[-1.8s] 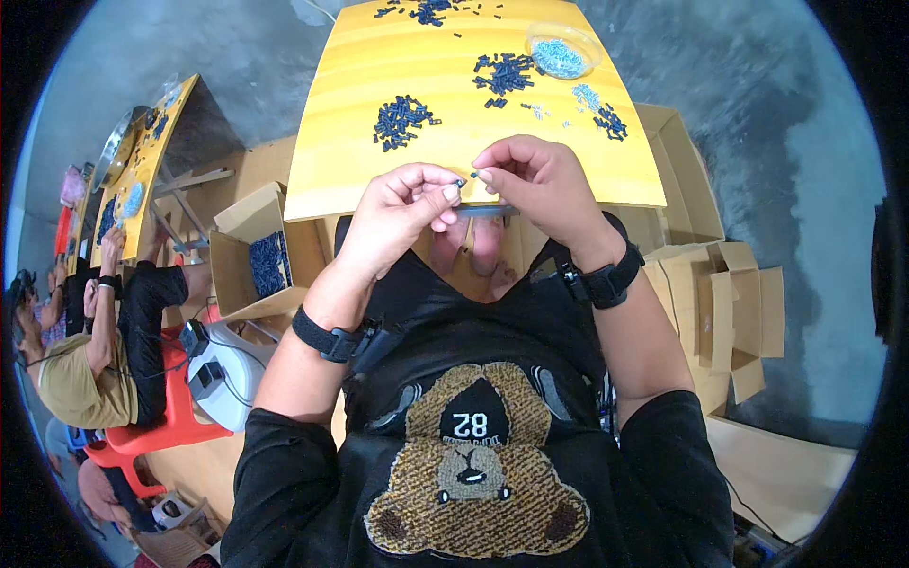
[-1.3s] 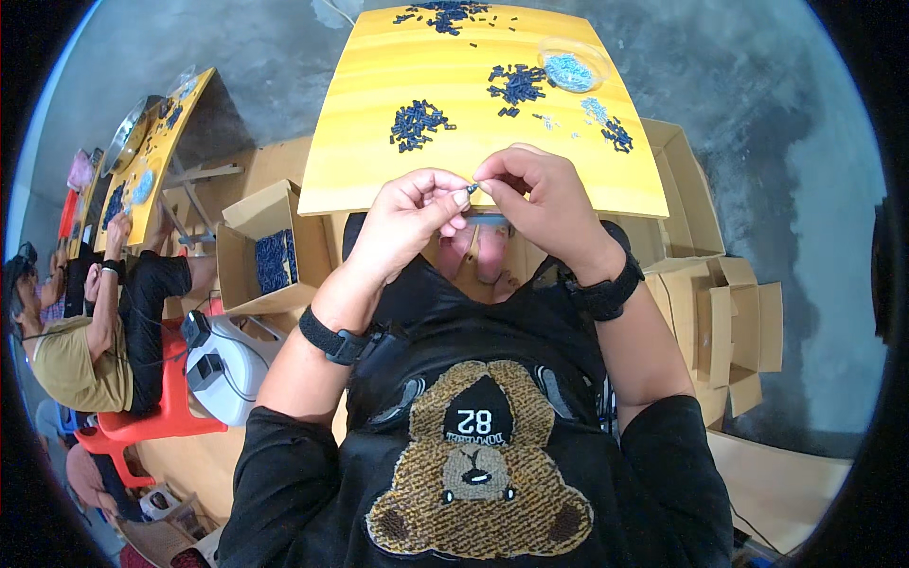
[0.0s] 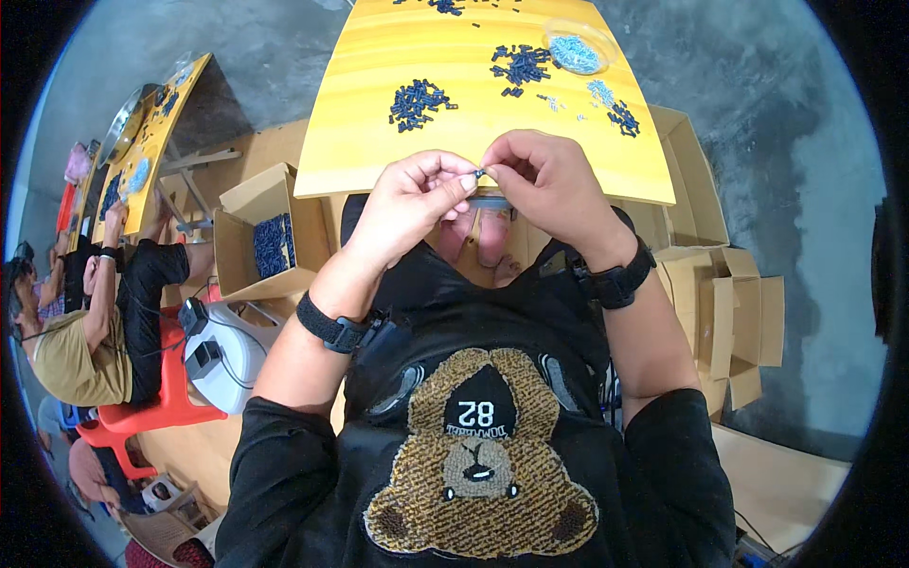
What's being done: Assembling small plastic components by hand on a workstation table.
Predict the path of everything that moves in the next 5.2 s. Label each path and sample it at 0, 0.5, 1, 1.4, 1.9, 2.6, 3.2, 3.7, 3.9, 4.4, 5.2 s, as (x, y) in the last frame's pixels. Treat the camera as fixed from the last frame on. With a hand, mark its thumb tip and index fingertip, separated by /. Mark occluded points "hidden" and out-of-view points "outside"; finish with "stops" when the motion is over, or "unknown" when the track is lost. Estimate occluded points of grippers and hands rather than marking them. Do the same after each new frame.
small black plastic housing: (477, 175) (477, 175) (478, 176) (480, 176) (480, 179) (474, 175) (468, 172) (459, 180) (456, 175) (452, 158) (451, 169)
left hand: (469, 178)/(476, 175) (468, 179)/(475, 178) (470, 183)/(474, 178) (470, 180)/(477, 179) (472, 182)/(477, 179) (472, 183)/(474, 181) (459, 177)/(466, 174) (452, 185)/(461, 185) (453, 180)/(462, 182) (442, 167)/(454, 168) (441, 173)/(457, 170)
right hand: (498, 171)/(497, 171) (495, 173)/(495, 171) (497, 174)/(496, 170) (498, 174)/(497, 173) (498, 177)/(495, 176) (489, 174)/(486, 172) (477, 163)/(474, 161) (465, 171)/(463, 164) (460, 168)/(461, 164) (454, 177)/(453, 155) (451, 192)/(454, 163)

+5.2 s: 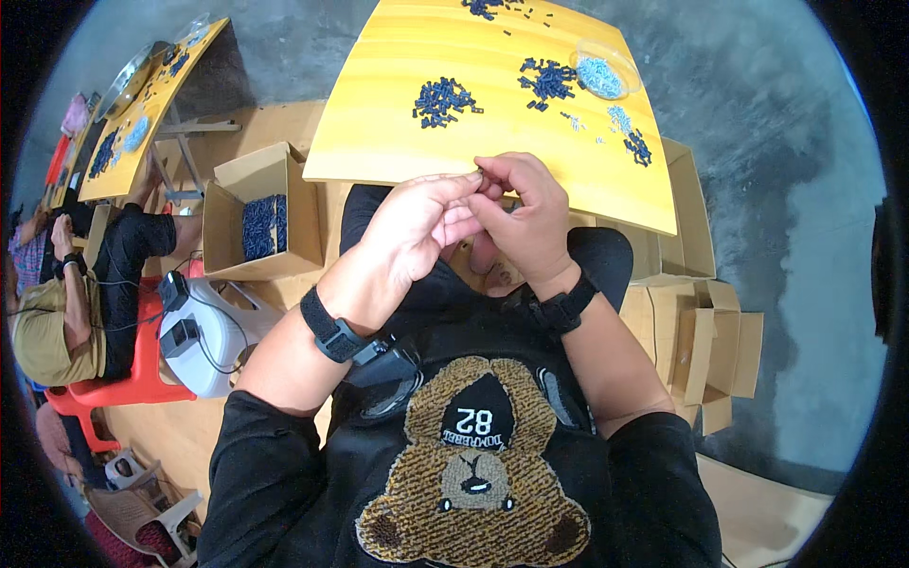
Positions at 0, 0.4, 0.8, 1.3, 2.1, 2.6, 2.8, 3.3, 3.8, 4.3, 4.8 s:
small black plastic housing: (480, 172) (492, 174) (483, 181) (485, 203) (481, 201) (483, 197) (483, 201) (485, 198) (490, 203) hidden hidden
left hand: (470, 174)/(485, 173) (481, 176)/(492, 177) (479, 181)/(487, 184) (480, 204)/(487, 210) (475, 203)/(486, 208) (481, 198)/(491, 197) (478, 199)/(489, 201) (481, 195)/(489, 194) (488, 203)/(494, 205) (315, 227)/(324, 225) (291, 123)/(290, 116)
right hand: (476, 195)/(484, 167) (487, 192)/(496, 167) (479, 201)/(486, 174) (484, 217)/(493, 200) (483, 216)/(494, 205) (487, 212)/(496, 206) (486, 209)/(494, 206) (487, 208)/(494, 204) (490, 214)/(501, 203) (518, 173)/(525, 181) (521, 177)/(528, 179)

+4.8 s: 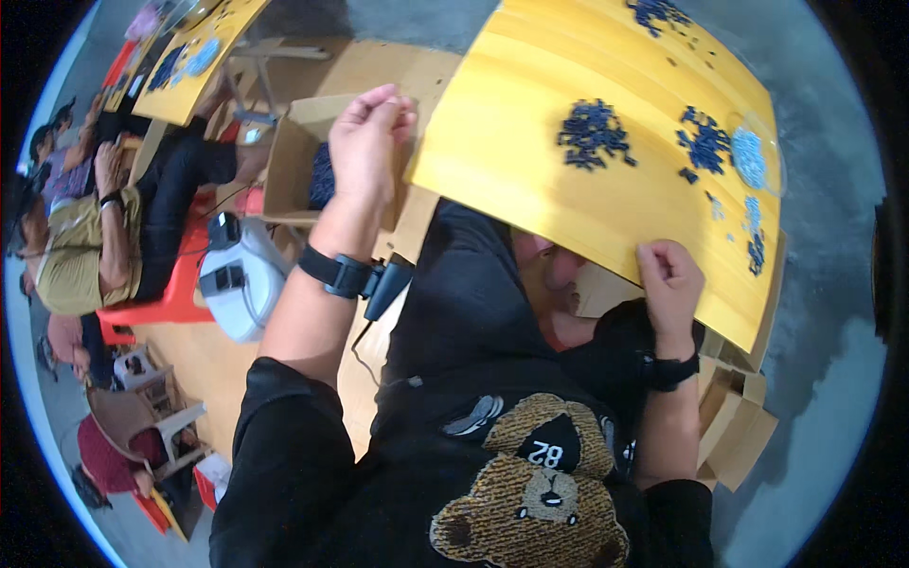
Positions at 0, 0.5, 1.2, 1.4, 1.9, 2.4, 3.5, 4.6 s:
small black plastic housing: (629, 160) (629, 160) (625, 160) (625, 162) (632, 189) (640, 233) (626, 235) (616, 232)
left hand: (393, 99)/(392, 88) (543, 123)/(549, 116) (547, 125)/(552, 118) (552, 128)/(555, 120) (592, 144)/(597, 139) (624, 218)/(625, 221) (615, 239)/(620, 224) (600, 217)/(605, 206)
right hand: (643, 251)/(648, 255) (635, 265)/(638, 263) (631, 173)/(636, 170) (628, 169)/(633, 165) (639, 200)/(642, 197) (643, 242)/(647, 232) (641, 252)/(642, 244) (627, 245)/(627, 236)

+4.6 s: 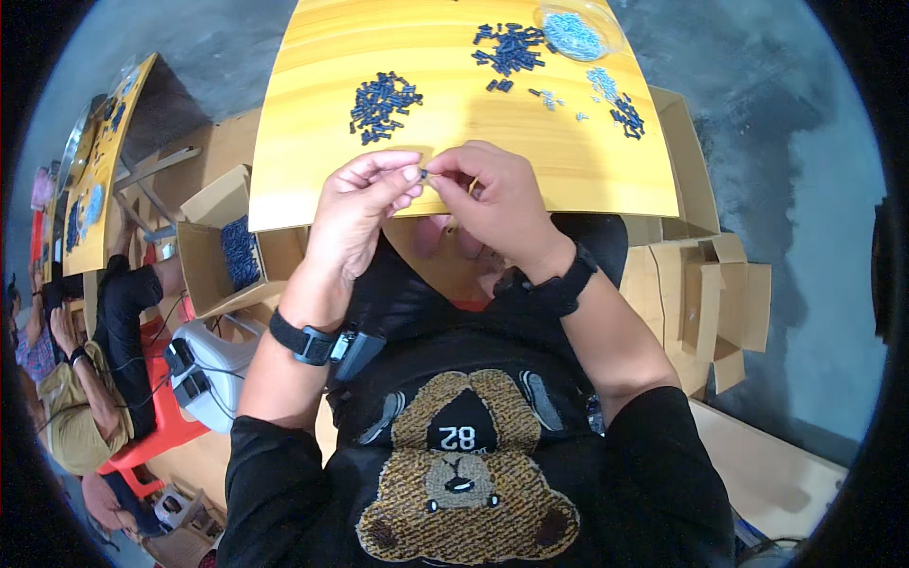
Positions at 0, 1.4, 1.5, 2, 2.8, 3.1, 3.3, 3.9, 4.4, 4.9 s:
small black plastic housing: (423, 175) (440, 177) (441, 177) (437, 170) (433, 160) (424, 139) (427, 143) stops
left hand: (410, 170)/(416, 158) (438, 181)/(442, 177) (439, 181)/(443, 178) (426, 171)/(438, 167) (426, 162)/(431, 162) (420, 142)/(425, 139) (421, 149)/(425, 143) (425, 158)/(427, 149) stops
right hand: (444, 179)/(443, 172) (450, 177)/(450, 173) (450, 177)/(450, 172) (444, 188)/(452, 168) (457, 182)/(460, 166) (568, 139)/(572, 135) (583, 119)/(582, 119) (573, 113)/(570, 115) (574, 125)/(575, 123) (577, 131)/(582, 134)

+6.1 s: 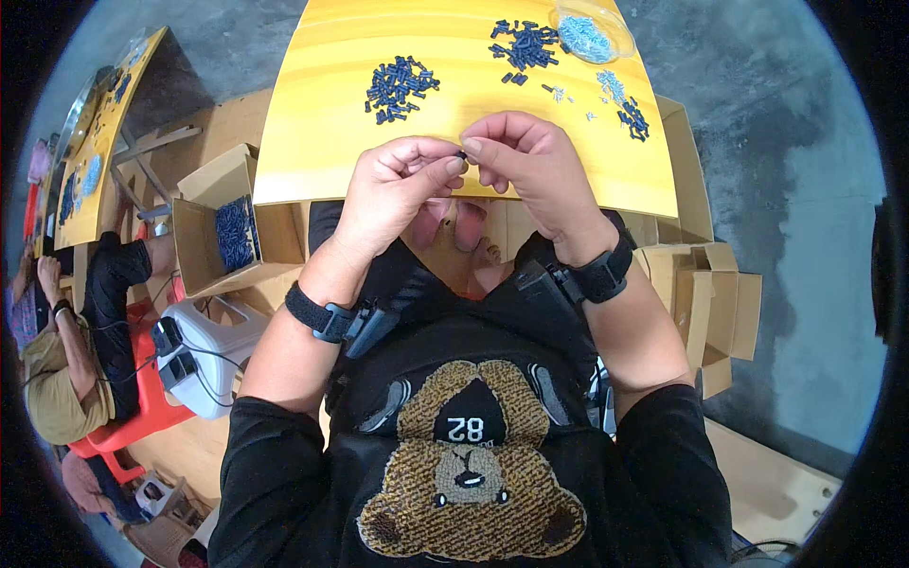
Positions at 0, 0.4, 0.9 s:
right hand: (472, 141)/(469, 141) (463, 146)/(462, 147) (464, 159)/(464, 151)

